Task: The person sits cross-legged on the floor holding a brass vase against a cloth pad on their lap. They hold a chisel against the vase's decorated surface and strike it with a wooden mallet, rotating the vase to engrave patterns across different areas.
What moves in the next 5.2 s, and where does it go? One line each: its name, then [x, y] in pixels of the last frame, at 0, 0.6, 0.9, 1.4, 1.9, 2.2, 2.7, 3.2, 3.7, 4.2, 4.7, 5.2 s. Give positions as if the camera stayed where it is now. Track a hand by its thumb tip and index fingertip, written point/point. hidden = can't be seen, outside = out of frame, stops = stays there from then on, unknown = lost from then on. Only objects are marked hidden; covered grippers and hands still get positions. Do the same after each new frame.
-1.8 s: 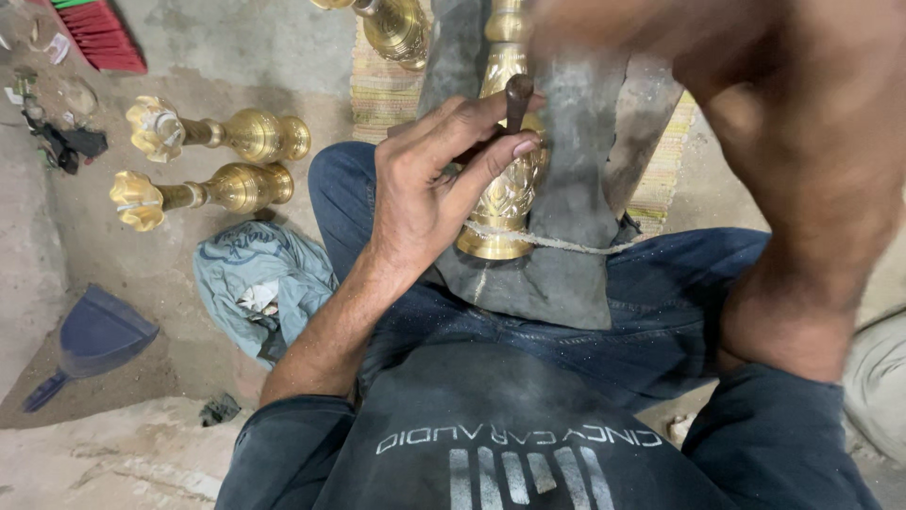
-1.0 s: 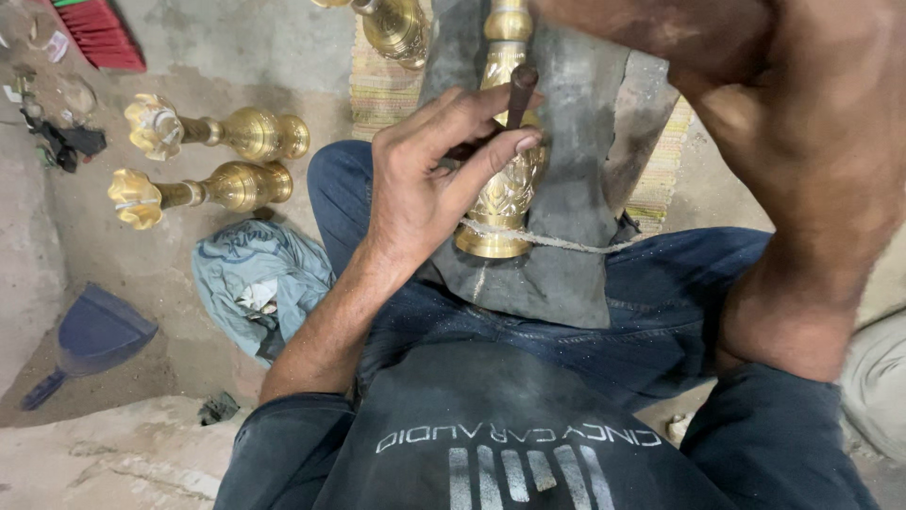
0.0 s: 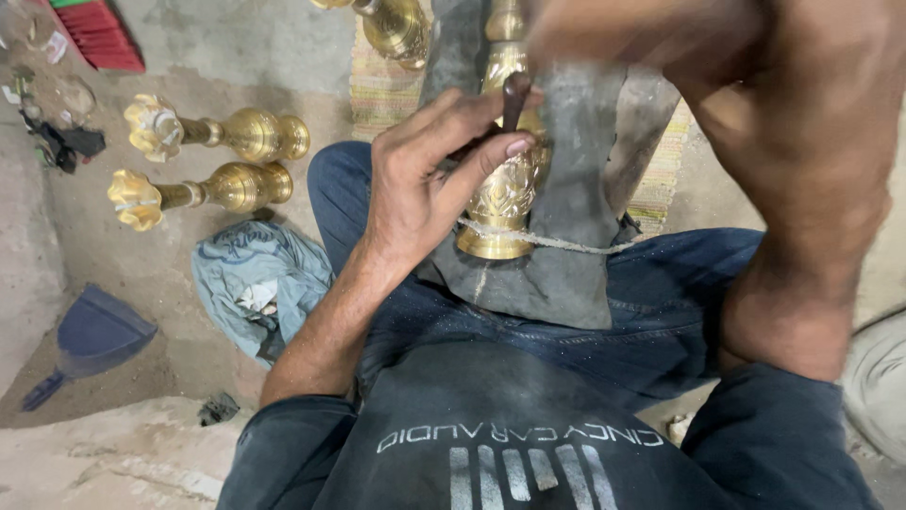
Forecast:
dark metal chisel: [514, 108] [368, 110] [439, 100] [456, 93] [533, 86] [541, 83] [546, 100] [556, 94] [591, 74] [597, 79] [591, 85] [584, 88]
wooden mallet: [637, 31] [494, 79] [525, 44] [520, 44] [640, 23] [658, 21] [649, 41] [666, 38] outside [736, 6] [771, 9] [705, 17]
engraved brass vase: [503, 170] [502, 161] [505, 147] [505, 148] [503, 156] [500, 161] [502, 164] [505, 156] [516, 153] [516, 154] [513, 161] [512, 161]
left hand: [523, 152]/[510, 113] [400, 123]/[384, 87] [464, 129]/[452, 79] [480, 131]/[465, 80] [531, 133]/[540, 83] [533, 136]/[545, 86] [536, 142]/[547, 92] [539, 136]/[548, 92] [571, 128]/[580, 81] [574, 129]/[584, 80] [571, 134]/[583, 79] [563, 134]/[578, 80]
right hand: [667, 66]/outside [517, 160]/[560, 48] [521, 145]/[559, 45] [511, 151]/[551, 47] [689, 67]/[713, 18] [712, 42]/[743, 26] [706, 84]/[746, 62] [700, 61]/[742, 42] [747, 47]/[794, 17] [732, 56]/[793, 20] [731, 60]/[785, 15] [721, 55]/[781, 19]

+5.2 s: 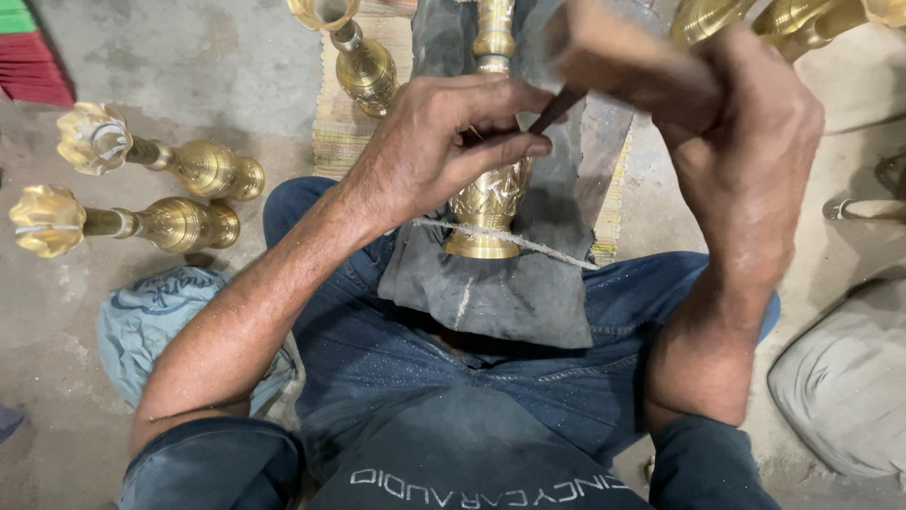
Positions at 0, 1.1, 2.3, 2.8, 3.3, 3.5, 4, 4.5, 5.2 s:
wooden mallet: [640, 65] [617, 80] [670, 61] [613, 77] [611, 68] [624, 67] [693, 71] [622, 77] [668, 72]
left hand: [536, 155]/[546, 107] [540, 161]/[552, 118] [527, 158]/[540, 117] [532, 150]/[542, 112] [523, 153]/[526, 116] [530, 153]/[527, 121] [527, 157]/[534, 110] [527, 156]/[536, 110] [523, 152]/[532, 103]
right hand: [655, 96]/[698, 66] [660, 103]/[683, 73] [649, 98]/[689, 65] [648, 99]/[678, 82] [654, 101]/[664, 67] [656, 102]/[679, 71] [653, 103]/[693, 74] [647, 97]/[682, 63] [645, 108]/[683, 77]

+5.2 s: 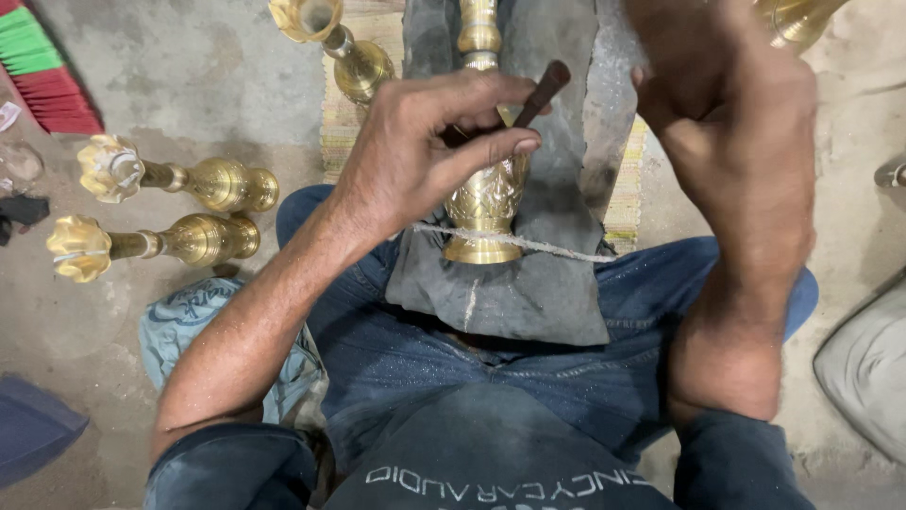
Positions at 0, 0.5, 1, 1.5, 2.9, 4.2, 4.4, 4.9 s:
wooden mallet: [679, 45] [624, 42] [632, 51] [702, 41] [629, 48] [677, 40] [644, 42] [668, 53]
right hand: [656, 86]/[696, 49] [663, 71]/[691, 33] [683, 73]/[700, 54] [679, 72]/[692, 49] [646, 53]/[667, 35] [641, 79]/[686, 64] [667, 80]/[704, 59] [661, 78]/[701, 52]

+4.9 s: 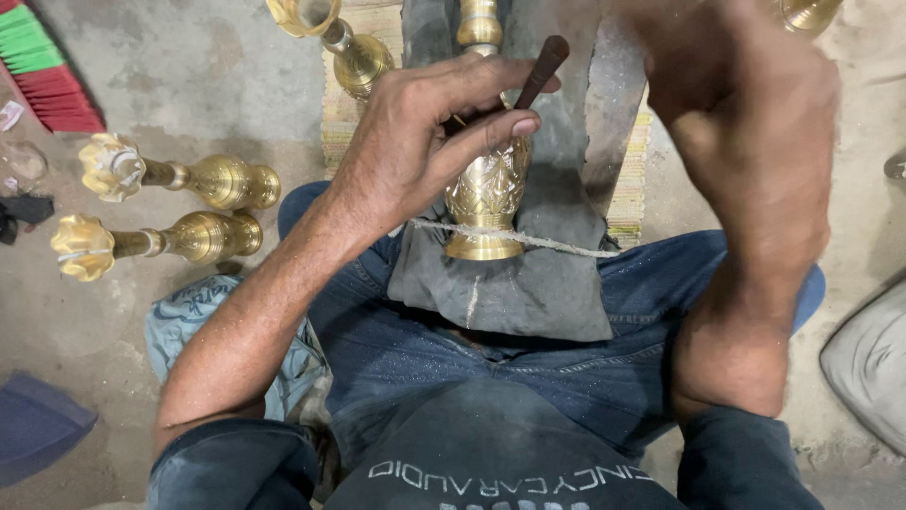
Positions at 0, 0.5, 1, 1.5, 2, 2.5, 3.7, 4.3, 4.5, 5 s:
dark metal chisel: [538, 78] [541, 79] [544, 72] [543, 73] [542, 74] [540, 68] [411, 178] [396, 163] [442, 149] [418, 146]
wooden mallet: [672, 42] [632, 38] [670, 28] [695, 34] [627, 39] [700, 34] [493, 94] [511, 65] [507, 67] [487, 69]
left hand: [531, 132]/[541, 80] [535, 123]/[537, 77] [535, 126]/[533, 82] [535, 127]/[532, 87] [533, 127]/[530, 88] [535, 123]/[539, 78] [427, 176]/[427, 157] [430, 171]/[424, 152] [464, 175]/[450, 143] [446, 169]/[432, 132]
right hand: [665, 69]/[706, 41] [655, 52]/[661, 2] [667, 73]/[710, 69] [656, 64]/[685, 40] [664, 73]/[687, 42] [673, 69]/[701, 42] [486, 185]/[531, 68] [496, 163]/[535, 62] [497, 160]/[532, 76] [474, 167]/[520, 62]

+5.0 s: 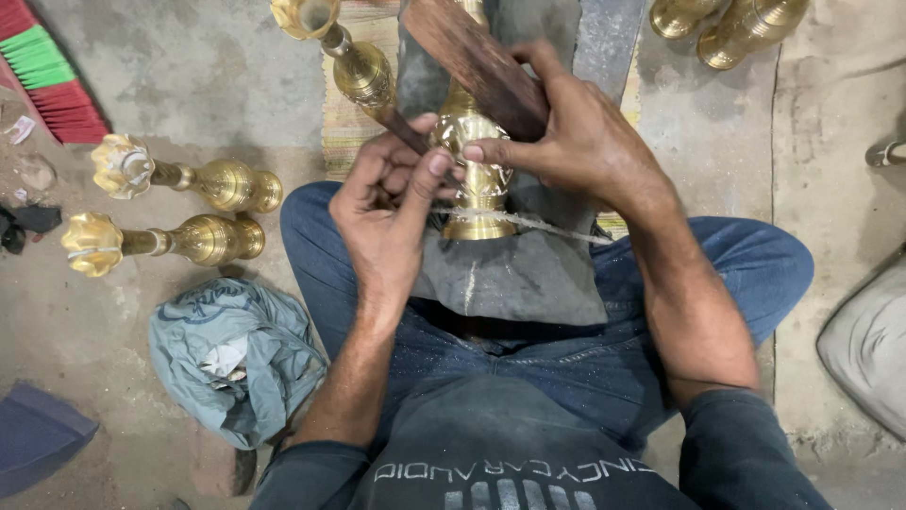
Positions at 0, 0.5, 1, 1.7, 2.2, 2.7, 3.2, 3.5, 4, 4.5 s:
dark metal chisel: [415, 140] [476, 146] [479, 158] [482, 156] [460, 145] hidden hidden hidden hidden hidden
wooden mallet: [478, 68] [546, 61] [577, 95] [555, 98] [587, 112] [553, 184] [561, 140] [560, 142] [693, 172] [677, 205]
engraved brass vase: [474, 147] [477, 139] [480, 152] [483, 156] [479, 90] stops
left hand: [441, 161]/[428, 127] [492, 170]/[477, 131] [496, 175]/[484, 132] [498, 177]/[492, 137] [477, 176]/[468, 140] [448, 164]/[442, 138] [460, 117]/[448, 85] [455, 115]/[444, 83] [445, 111]/[431, 80] [445, 109]/[430, 75]
right hand: [468, 161]/[509, 62] [575, 111]/[590, 46] [657, 105]/[660, 59] [639, 109]/[636, 72] [597, 140]/[637, 118] [554, 196]/[595, 168] [553, 141]/[606, 98] [551, 142]/[606, 99] [669, 116]/[649, 135] [700, 142]/[656, 170]

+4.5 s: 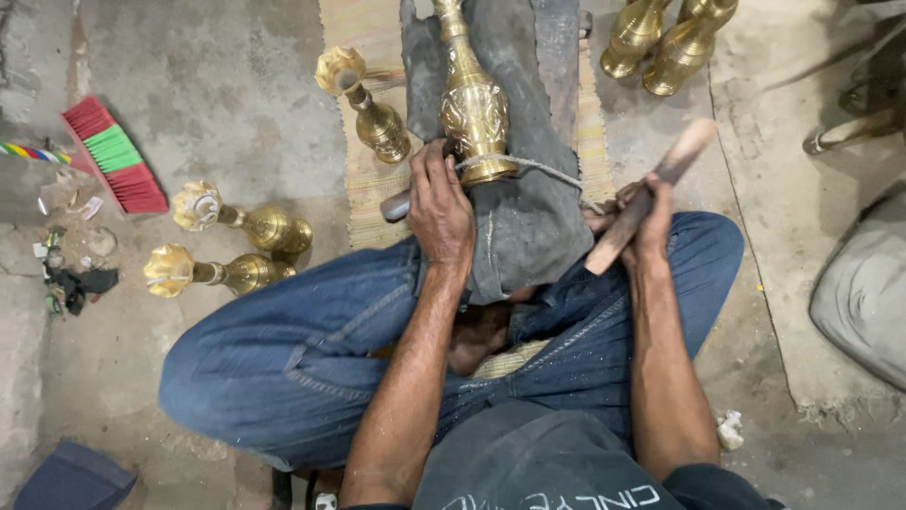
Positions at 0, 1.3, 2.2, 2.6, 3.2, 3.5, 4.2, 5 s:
dark metal chisel: hidden [451, 192] [425, 186] [411, 182] [421, 103] [430, 109] [497, 139] [526, 137]
wooden mallet: [650, 195] [735, 122] outside outside [521, 96] [497, 104] [575, 112] [641, 151]
engraved brass vase: [474, 111] [474, 111] [474, 111] [474, 111] [476, 125] [474, 139] [474, 123] [478, 127]
left hand: [449, 137]/[435, 114] [448, 196]/[441, 174] [455, 209]/[453, 187] [439, 190]/[438, 169] [436, 108]/[439, 103] [433, 89]/[446, 85] [497, 165]/[500, 125] [517, 160]/[524, 126]
right hand: [657, 142]/[627, 170] [645, 146]/[682, 103] unknown

